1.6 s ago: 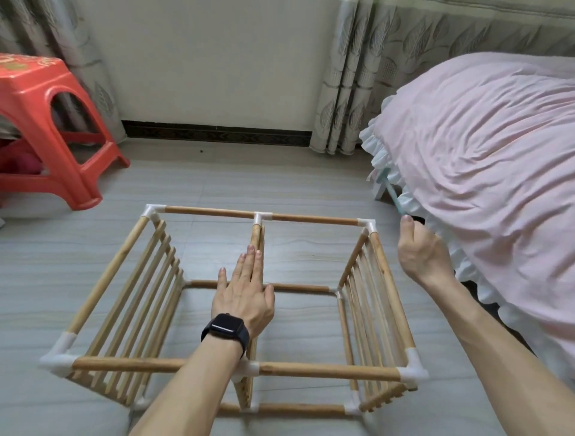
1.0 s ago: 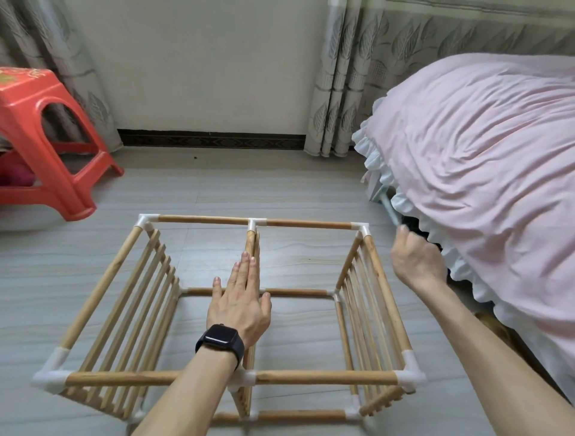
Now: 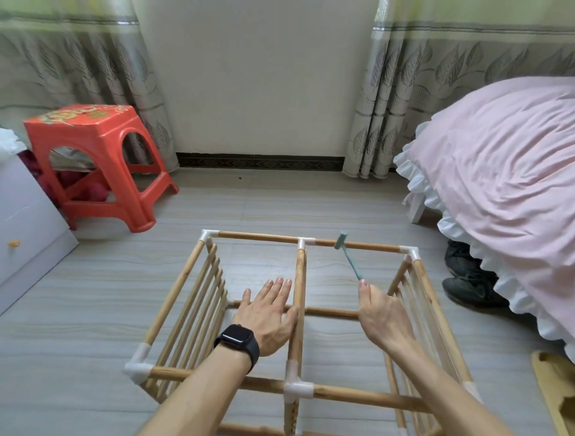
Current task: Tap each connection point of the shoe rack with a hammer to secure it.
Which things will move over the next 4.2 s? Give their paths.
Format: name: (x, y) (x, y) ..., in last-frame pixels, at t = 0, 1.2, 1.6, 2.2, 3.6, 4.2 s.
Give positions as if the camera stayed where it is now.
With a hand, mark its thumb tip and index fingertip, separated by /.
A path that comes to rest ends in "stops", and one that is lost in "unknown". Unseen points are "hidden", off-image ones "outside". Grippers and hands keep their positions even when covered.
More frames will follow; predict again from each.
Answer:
small teal hammer: (349, 259) (305, 241) (272, 229) (203, 210) (156, 336) (118, 373)
left hand: (295, 303)/(287, 274) (198, 312)/(175, 281) (196, 310)/(177, 280) (161, 336)/(148, 299) (131, 382)/(132, 351) (134, 379)/(141, 380)
right hand: (365, 277)/(362, 307) (320, 247)/(317, 272) (287, 244)/(287, 273) (210, 232)/(214, 252) (180, 365)/(190, 400) (141, 409)/outside

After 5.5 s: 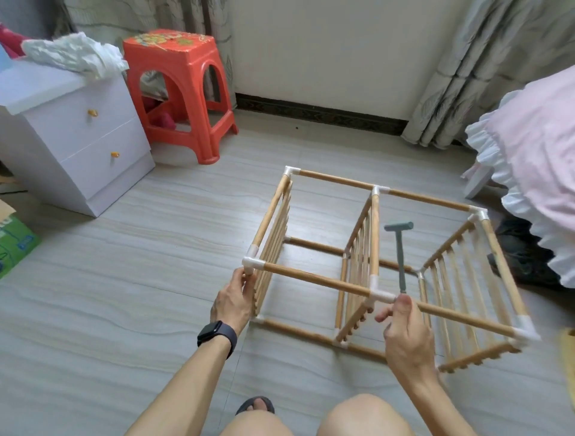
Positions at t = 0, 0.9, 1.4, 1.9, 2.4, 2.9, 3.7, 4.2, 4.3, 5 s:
small teal hammer: (400, 256) (474, 179) (424, 198) (414, 243) (396, 234) (433, 192) (495, 232) (517, 249) (563, 222) (527, 245)
wooden shoe rack with white connectors: (361, 272) (370, 320) (359, 319) (370, 311) stops
left hand: (252, 272)/(249, 274) (255, 204)/(251, 222) (272, 223)/(271, 229) (405, 297)/(388, 261) (395, 304)/(381, 270) (392, 304)/(381, 269) (387, 291)/(377, 257) (393, 291)/(381, 257) (392, 291)/(381, 257) (395, 286)/(384, 252)
right hand: (407, 294)/(379, 313) (458, 212)/(440, 225) (420, 222)/(403, 233) (431, 256)/(430, 284) (411, 251)/(411, 274) (442, 228)/(431, 254) (514, 258)/(501, 279) (545, 265)/(530, 290) outside/(555, 268) (538, 260)/(522, 281)

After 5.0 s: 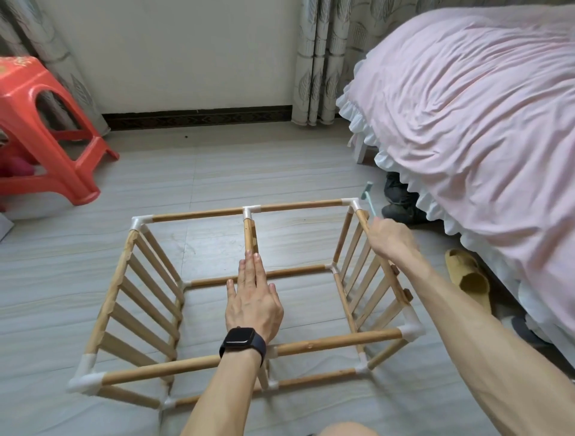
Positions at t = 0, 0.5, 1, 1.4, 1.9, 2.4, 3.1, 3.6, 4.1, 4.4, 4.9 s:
small teal hammer: (370, 201) (419, 268) (399, 298) (408, 305) (406, 300) (366, 302) (265, 296) (287, 265) (253, 290) (201, 298) (119, 319)
wooden shoe rack with white connectors: (255, 297) (255, 297) (255, 297) (255, 297) (255, 297) (255, 297) (255, 297) (255, 297) (255, 297) (239, 269) (247, 260)
left hand: (269, 279)/(251, 250) (261, 234)/(249, 216) (311, 303)/(299, 269) (313, 307)/(300, 271) (311, 308)/(301, 270) (310, 297)/(307, 254) (216, 313)/(201, 278) (215, 315)/(202, 278) (212, 320)/(207, 277) (123, 307)/(118, 266) (129, 319)/(131, 314)
right hand: (380, 211)/(376, 233) (438, 295)/(434, 330) (420, 327)/(417, 351) (434, 325)/(421, 351) (427, 322)/(416, 353) (384, 335)/(375, 362) (287, 316)/(298, 350) (289, 309)/(288, 344) (278, 318)/(289, 357) (222, 327)/(239, 358) (153, 330)/(175, 350)

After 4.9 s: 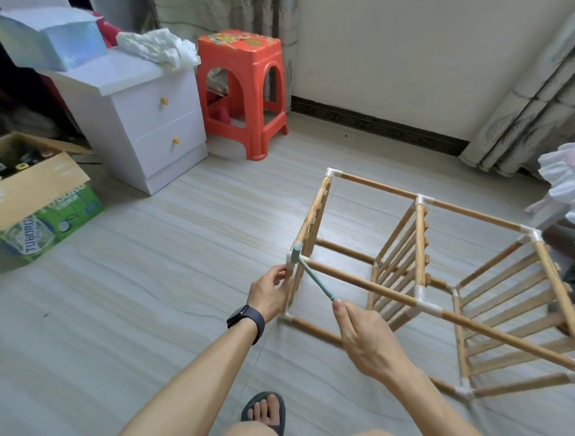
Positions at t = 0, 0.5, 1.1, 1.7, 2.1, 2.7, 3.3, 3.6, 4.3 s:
small teal hammer: (313, 274) (304, 262) (331, 246) (373, 193) (348, 171) (342, 157) (429, 217) (470, 280) (454, 188)
wooden shoe rack with white connectors: (402, 279) (403, 279) (404, 277) (399, 274) (399, 274) (399, 274) (399, 274) (400, 275) (395, 295)
left hand: (294, 274)/(292, 270) (289, 272)/(290, 270) (292, 272)/(290, 270) (328, 214)/(318, 194) (326, 222)/(319, 197) (325, 225)/(319, 199) (312, 216)/(305, 201) (308, 263)/(295, 246) (327, 169)/(305, 178)
right hand: (337, 299)/(346, 327) (331, 289)/(331, 315) (350, 285)/(350, 315) (387, 210)/(381, 238) (359, 184)/(357, 204) (358, 170)/(351, 189) (442, 250)/(426, 271) (476, 316)/(467, 306) (477, 210)/(460, 229)

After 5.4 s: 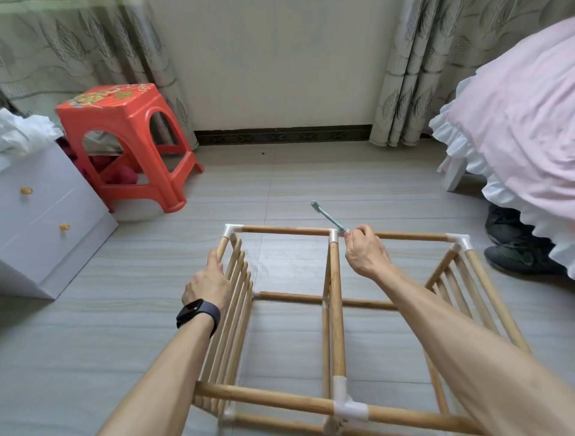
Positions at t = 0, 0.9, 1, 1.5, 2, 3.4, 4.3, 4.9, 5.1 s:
small teal hammer: (329, 218) (352, 241) (354, 198) (341, 243) (415, 227) (490, 240) outside outside outside
wooden shoe rack with white connectors: (334, 325) (354, 339) stops
left hand: (217, 262)/(213, 249) (360, 325)/(342, 281) (358, 326)/(342, 281) (351, 332)/(342, 284) (345, 328)/(338, 281) (361, 313)/(345, 276) (430, 381)/(405, 326) (425, 378)/(404, 325) (427, 384)/(404, 329)
right hand: (347, 230)/(348, 240) (369, 253)/(372, 277) (380, 226)/(373, 249) (368, 248)/(368, 275) (443, 246)/(439, 277) (520, 247)/(500, 273) outside outside outside

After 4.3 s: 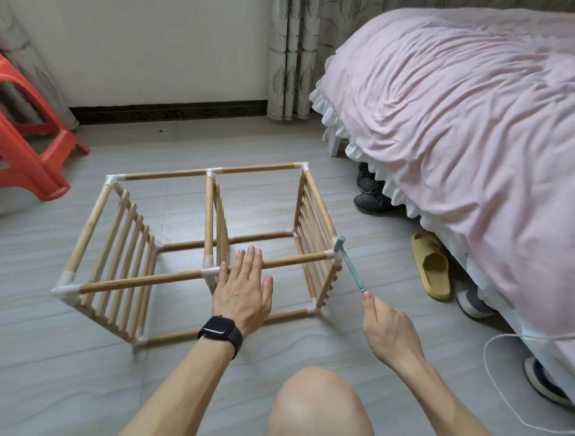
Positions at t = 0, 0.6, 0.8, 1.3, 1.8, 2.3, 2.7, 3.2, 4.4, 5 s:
small teal hammer: (350, 265) (404, 238) (373, 246) (331, 265) (239, 271) (239, 249) (262, 234) (198, 259) (76, 287) (100, 231)
wooden shoe rack with white connectors: (217, 250) (217, 250) (217, 250) (217, 250) (217, 250) (217, 250) (217, 250) (202, 250) (210, 249) (215, 243)
left hand: (268, 274)/(257, 244) (270, 276)/(256, 244) (271, 279)/(256, 246) (283, 265)/(270, 231) (184, 283)/(166, 256) (181, 285)/(164, 256) (183, 285)/(166, 254) (100, 267)/(94, 244) (84, 300)/(94, 294) (68, 311)/(68, 291)
right hand: (369, 291)/(368, 318) (394, 283)/(380, 311) (389, 283)/(376, 310) (350, 296)/(343, 326) (263, 294)/(266, 323) (250, 282)/(253, 314) (263, 274)/(261, 310) (223, 280)/(232, 315) (106, 280)/(134, 311) (132, 237)/(147, 267)

